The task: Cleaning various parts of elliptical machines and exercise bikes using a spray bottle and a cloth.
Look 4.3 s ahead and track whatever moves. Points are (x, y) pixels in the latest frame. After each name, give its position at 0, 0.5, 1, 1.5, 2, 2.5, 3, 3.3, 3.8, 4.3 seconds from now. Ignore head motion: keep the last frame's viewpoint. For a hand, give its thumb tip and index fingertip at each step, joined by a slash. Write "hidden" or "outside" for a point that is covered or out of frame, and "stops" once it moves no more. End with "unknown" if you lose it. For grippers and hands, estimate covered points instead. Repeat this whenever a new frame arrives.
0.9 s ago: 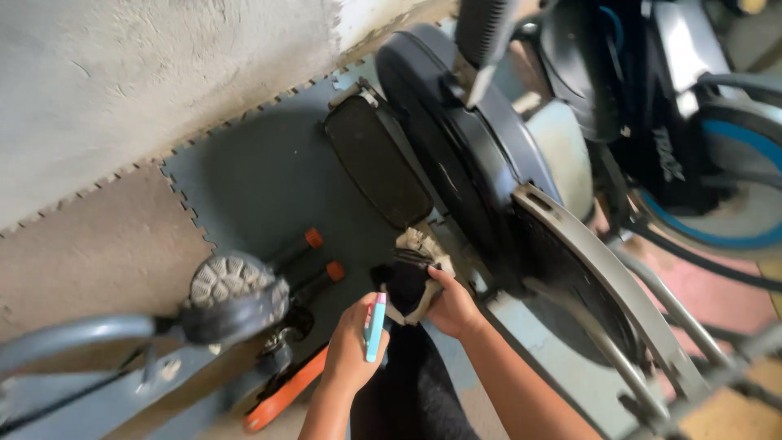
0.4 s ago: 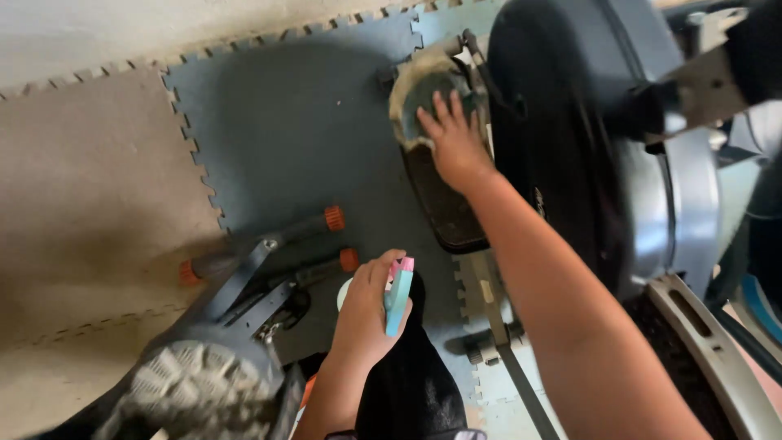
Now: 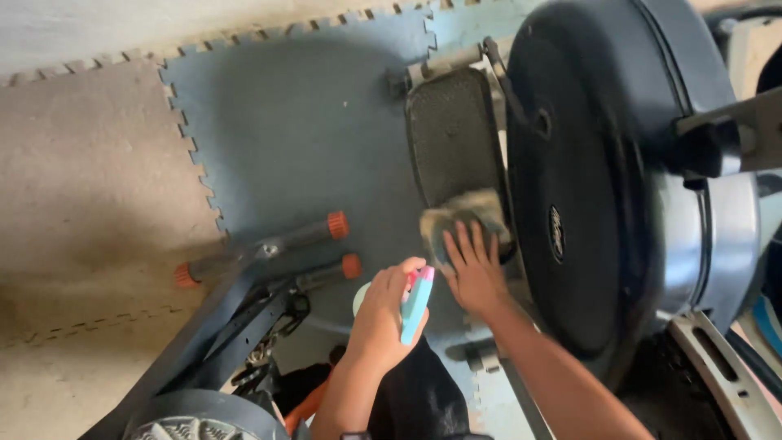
spray bottle with teal and pink nozzle: (406, 306) (395, 311) (403, 333) (403, 336) (426, 375) outside outside outside outside outside
dark cloth with beige edges: (464, 226) (444, 131) (450, 162) (447, 220) (437, 286) outside outside outside hidden outside
left hand: (419, 308)/(416, 265) (408, 312)/(408, 267) (417, 330)/(414, 290) (418, 336)/(417, 299) (430, 370)/(438, 344) outside outside outside outside outside
right hand: (448, 269)/(444, 230) (449, 176)/(448, 139) (444, 201)/(442, 175) (457, 254)/(434, 239) (464, 296)/(455, 284) outside outside outside outside outside

